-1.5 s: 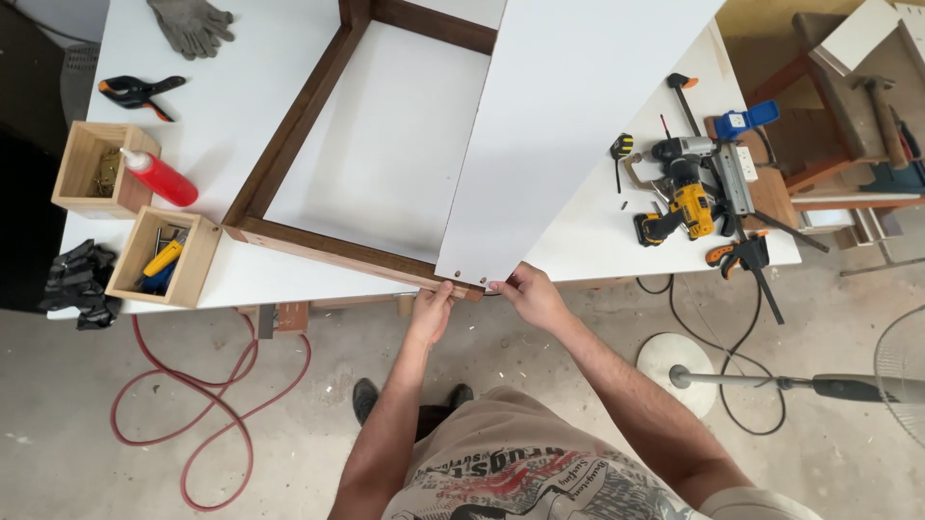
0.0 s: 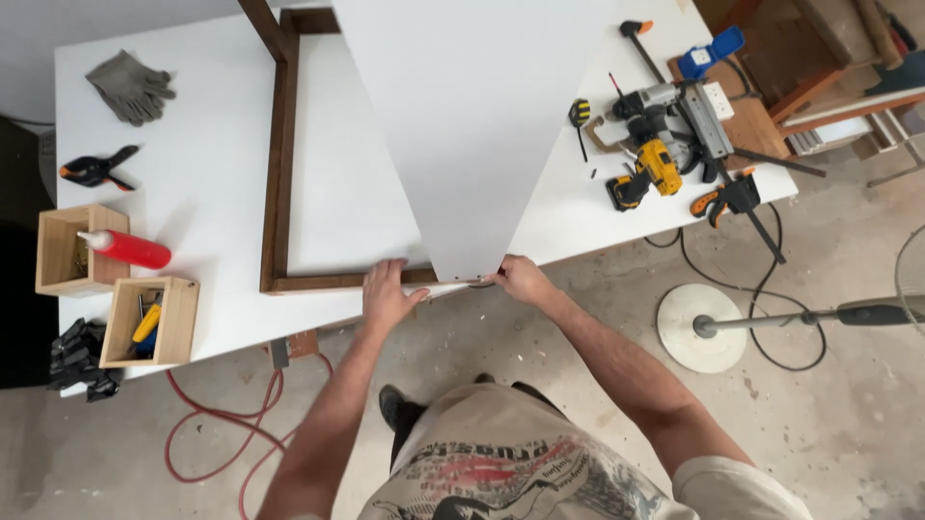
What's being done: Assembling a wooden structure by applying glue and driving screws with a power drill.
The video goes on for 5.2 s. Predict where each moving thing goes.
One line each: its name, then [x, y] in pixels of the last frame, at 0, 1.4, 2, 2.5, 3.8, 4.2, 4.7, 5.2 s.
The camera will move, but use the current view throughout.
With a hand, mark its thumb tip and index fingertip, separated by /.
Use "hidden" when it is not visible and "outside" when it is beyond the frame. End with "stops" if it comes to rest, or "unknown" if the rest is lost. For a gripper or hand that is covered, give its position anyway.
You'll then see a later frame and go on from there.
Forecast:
white panel board: [470, 116] [503, 130] [494, 134] [460, 136] [326, 129] [478, 136] [564, 175] [479, 225]
dark wooden frame: [369, 152] [358, 132] stops
left hand: [429, 288]/[414, 265] [433, 278]/[430, 268] [435, 280]/[429, 267] [442, 279]/[438, 265] [440, 284]/[431, 257] [446, 279]/[439, 268] [414, 266]/[404, 267] [342, 260]/[337, 264]
right hand: [488, 275]/[489, 269] [482, 275]/[485, 271] [484, 277]/[484, 269] [482, 280]/[488, 269] [480, 283]/[479, 270] [487, 294]/[494, 286] [276, 325]/[275, 325] [162, 339]/[151, 322]

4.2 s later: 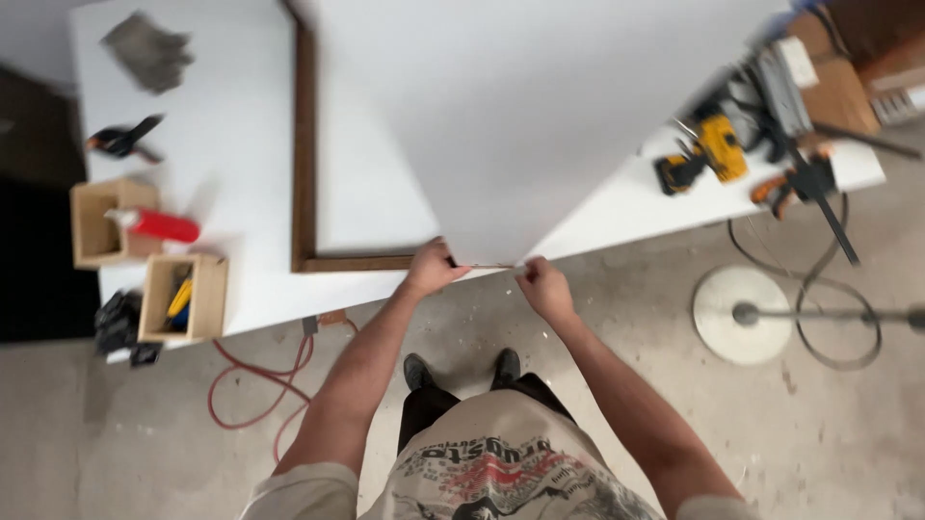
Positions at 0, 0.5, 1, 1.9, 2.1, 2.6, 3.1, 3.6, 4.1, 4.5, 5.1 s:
white panel board: [513, 108] [610, 159] [511, 215] [616, 202] [640, 198] [709, 134] [561, 115] [384, 98] [409, 123] [497, 123] [483, 122]
wooden box of brass hinges and screws: [113, 224] [113, 224] [113, 224] outside outside [305, 325] [582, 292] [592, 196] [594, 219] stops
left hand: [473, 265]/[465, 252] [439, 250]/[429, 250] [365, 241]/[360, 244] [383, 215]/[382, 219] [444, 225]/[441, 227] [474, 262]/[469, 264] [481, 263]/[467, 253] [477, 263]/[467, 239] [479, 266]/[470, 241] stops
right hand: [516, 281]/[523, 272] [297, 313]/[296, 313] [190, 317]/[179, 299] [37, 212]/[16, 213] outside [348, 404]/[359, 392] [579, 343]/[584, 336] [588, 247]/[594, 233] [580, 218]/[575, 220] [572, 221]/[572, 221] [568, 222]/[572, 217]

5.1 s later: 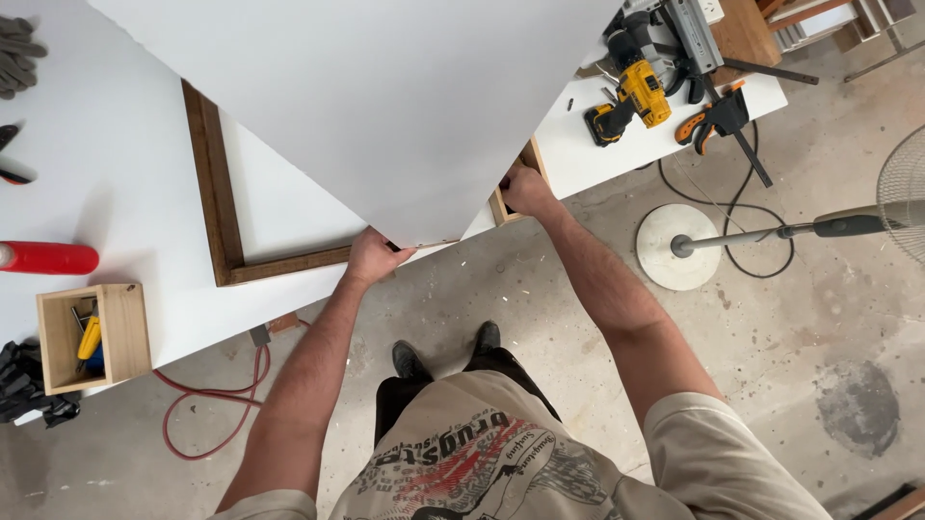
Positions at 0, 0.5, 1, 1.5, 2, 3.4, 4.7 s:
white panel board: [390, 101] [394, 99] [481, 94] [501, 82] [494, 81] [295, 106] [292, 125]
right hand: [496, 193]/[500, 188] [514, 177]/[512, 175] [447, 257]/[447, 250] [444, 253]/[445, 247] [440, 249]/[443, 247] [457, 246]/[449, 230] [459, 246]/[458, 237]

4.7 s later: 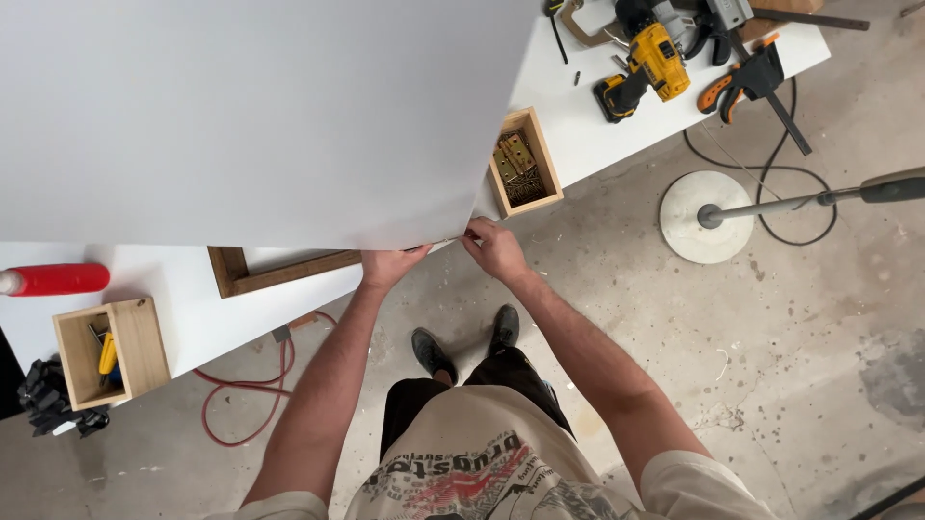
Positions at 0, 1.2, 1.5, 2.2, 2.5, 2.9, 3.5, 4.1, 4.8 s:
white panel board: [275, 123] [268, 104] [182, 193] [471, 90] [536, 81] [554, 71] [561, 66] [561, 57] [548, 62]
yellow cordless drill: [652, 66] [652, 66] [654, 58] [594, 320] [525, 303] [522, 296] [521, 292] stops
right hand: [463, 238]/[461, 228] [616, 115]/[670, 94] [620, 66]/[647, 57] [573, 340]/[581, 334] [518, 328]/[535, 327] [514, 320]/[530, 317] [511, 318]/[531, 319] [511, 318]/[533, 319] [512, 308]/[534, 316]

